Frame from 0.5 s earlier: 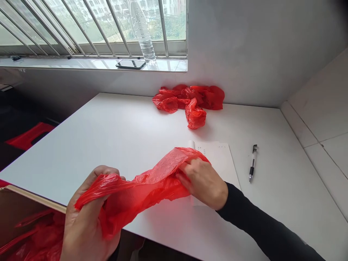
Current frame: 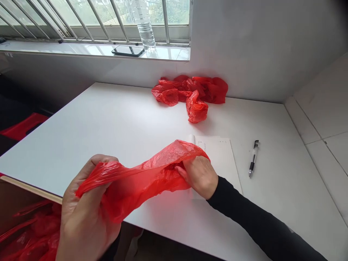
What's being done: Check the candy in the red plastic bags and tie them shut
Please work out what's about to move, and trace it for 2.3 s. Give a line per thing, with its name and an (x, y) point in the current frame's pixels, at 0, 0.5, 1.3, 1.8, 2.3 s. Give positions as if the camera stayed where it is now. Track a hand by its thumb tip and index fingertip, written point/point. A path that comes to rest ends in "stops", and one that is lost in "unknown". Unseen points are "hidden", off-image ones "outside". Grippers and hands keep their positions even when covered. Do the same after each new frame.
red and white candy packet: hidden (174, 165) (173, 165) (166, 170) (172, 162)
right hand: (181, 166)/(181, 168) (182, 169)/(176, 163) (169, 172)/(177, 174) (165, 163)/(165, 168) (177, 155)/(165, 158)

